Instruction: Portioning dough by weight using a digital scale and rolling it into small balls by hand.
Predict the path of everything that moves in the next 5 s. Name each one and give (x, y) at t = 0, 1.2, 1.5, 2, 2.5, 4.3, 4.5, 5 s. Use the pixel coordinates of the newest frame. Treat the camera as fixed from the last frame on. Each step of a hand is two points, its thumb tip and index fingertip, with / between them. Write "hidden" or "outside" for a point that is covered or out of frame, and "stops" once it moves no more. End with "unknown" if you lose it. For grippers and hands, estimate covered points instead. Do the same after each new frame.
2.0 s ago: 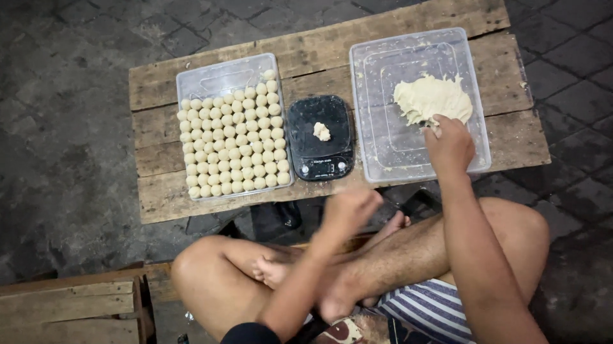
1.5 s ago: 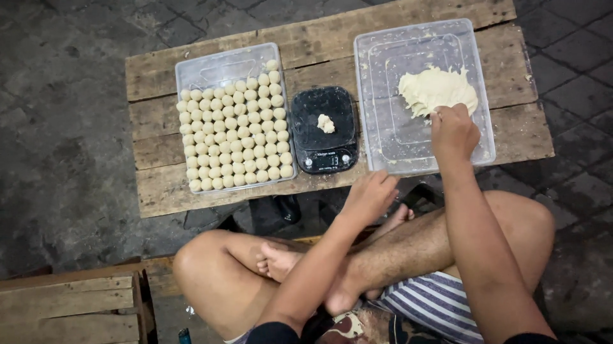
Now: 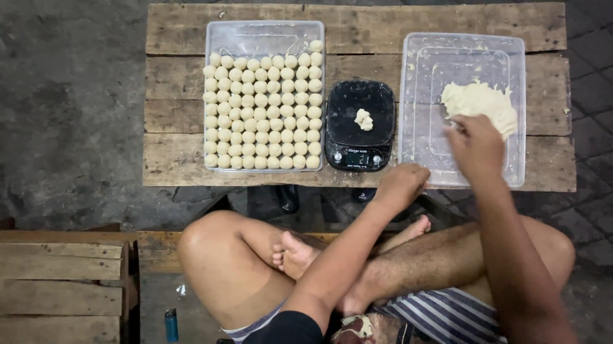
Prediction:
left hand: (424, 182)/(422, 179) (425, 182)/(418, 181) (421, 181)/(413, 181) (427, 186)/(428, 181) (443, 192)/(428, 197) (417, 206)/(422, 178) (392, 185)/(414, 181) (395, 226)/(397, 197)
right hand: (447, 132)/(453, 120) (421, 130)/(415, 125) (365, 122)/(369, 114) (455, 159)/(457, 154) (446, 139)/(456, 136) (402, 234)/(416, 164) (397, 237)/(416, 170) (410, 229)/(436, 172)

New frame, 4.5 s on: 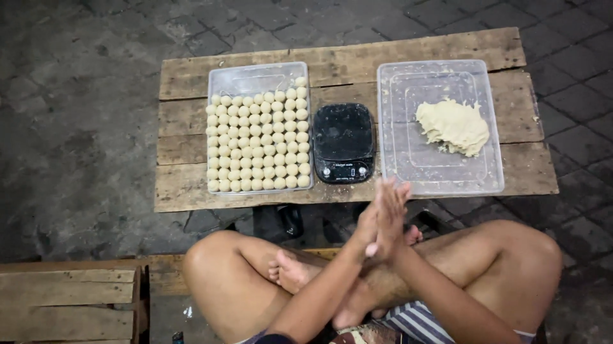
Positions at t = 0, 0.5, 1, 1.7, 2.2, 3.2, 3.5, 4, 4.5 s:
left hand: (377, 193)/(399, 190) (382, 230)/(382, 203) (386, 223)/(392, 196) (346, 249)/(360, 199) (336, 223)/(344, 197) (357, 194)/(372, 184) (336, 182)/(361, 168) (383, 200)/(387, 180) (348, 225)/(350, 196)
right hand: (379, 234)/(392, 174) (389, 225)/(410, 175) (380, 238)/(396, 184) (332, 280)/(333, 220) (344, 225)/(336, 196) (340, 211)/(337, 187) (327, 235)/(335, 184) (343, 228)/(352, 175) (343, 223)/(349, 185)

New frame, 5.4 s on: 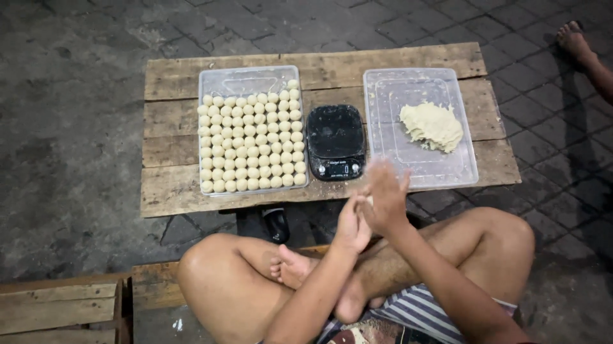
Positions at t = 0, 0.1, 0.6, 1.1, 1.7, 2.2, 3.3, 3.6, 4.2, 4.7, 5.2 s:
small dough portion: hidden hidden (347, 204) (343, 185) hidden hidden (287, 92) stops
small dough portion: hidden hidden hidden hidden hidden hidden hidden hidden (415, 153) (388, 171) (347, 138)
left hand: (356, 189)/(364, 192) (348, 188)/(361, 193) (337, 190)/(348, 192) (321, 172)/(344, 168) (291, 87)/(290, 83) (290, 90)/(291, 82) (428, 189)/(410, 183) (427, 189)/(408, 183) (416, 180)/(410, 174) (390, 169)/(385, 168) (352, 140)/(349, 132)
right hand: (354, 206)/(354, 186) (346, 223)/(350, 204) (377, 190)/(398, 182) (389, 177)/(386, 182) (380, 176)/(384, 184) (387, 168)/(386, 184) (442, 154)/(455, 140) (449, 151)/(450, 153) (430, 155)/(431, 145) (411, 162)/(414, 147) (441, 158)/(447, 147)

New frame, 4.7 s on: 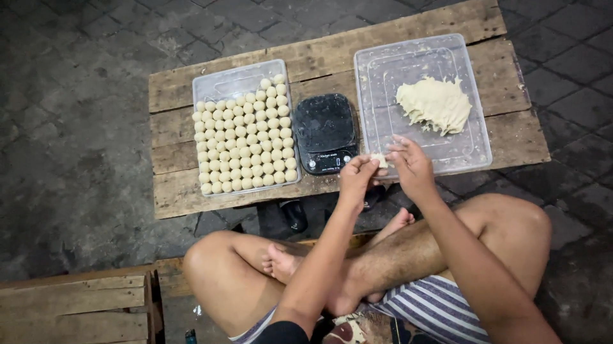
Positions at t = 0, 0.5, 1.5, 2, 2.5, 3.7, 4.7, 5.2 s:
small dough portion: (379, 161) (331, 129) (315, 120) stops
left hand: (375, 161)/(373, 158) (331, 132)/(327, 124) (401, 182)/(403, 176) (406, 184)/(398, 184) (409, 185)/(402, 183) (410, 181)/(403, 180) stops
right hand: (394, 154)/(397, 136) (446, 139)/(453, 125) (437, 140)/(442, 138) (329, 125)/(332, 125) (326, 111)/(328, 107) (392, 137)/(396, 134) (404, 125)/(408, 107) (416, 130)/(419, 130)

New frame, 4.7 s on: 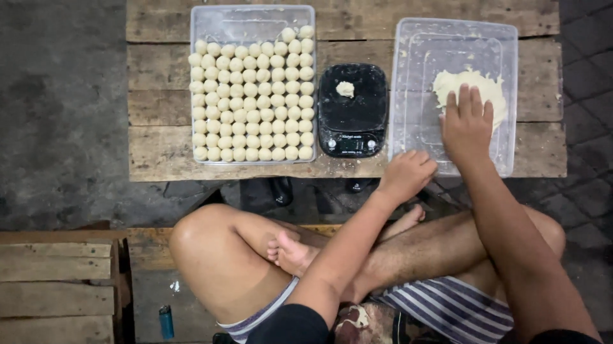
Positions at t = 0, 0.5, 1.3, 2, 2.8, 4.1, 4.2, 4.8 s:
small dough portion: (345, 89) (345, 89) (345, 89) (345, 89) (345, 89) (339, 88) (339, 87) (448, 173)
left hand: (434, 171)/(429, 169) (437, 170)/(429, 169) (430, 170)/(424, 167) (437, 169)/(427, 171) (431, 171)/(428, 168) (431, 171)/(427, 165) (432, 171)/(428, 166) (427, 155)/(433, 157)
right hand: (440, 111)/(452, 93) (448, 118)/(450, 118) (356, 81)/(367, 84) (439, 109)/(445, 98) (373, 89)/(376, 73) (339, 99)/(336, 82) (339, 90)/(339, 86) (469, 141)/(460, 138)

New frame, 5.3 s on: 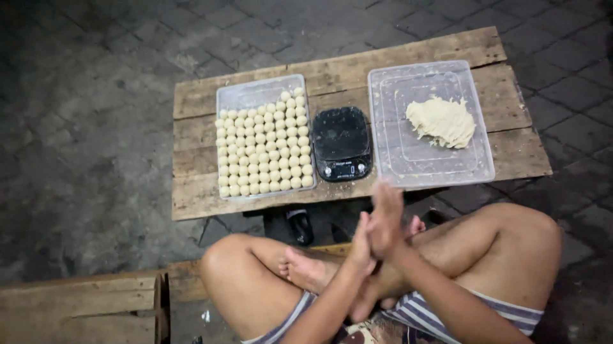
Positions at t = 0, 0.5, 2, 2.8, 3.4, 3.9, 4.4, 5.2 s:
left hand: (371, 214)/(382, 209) (350, 242)/(351, 204) (357, 216)/(386, 207) (366, 214)/(372, 201) (348, 208)/(365, 203) (349, 208)/(372, 201) (349, 207)/(369, 201) (345, 209)/(363, 199)
right hand: (370, 216)/(379, 188) (339, 244)/(344, 203) (309, 220)/(315, 191) (357, 210)/(363, 179) (350, 253)/(347, 225) (347, 265)/(342, 239) (349, 262)/(346, 230) (347, 263)/(342, 229)

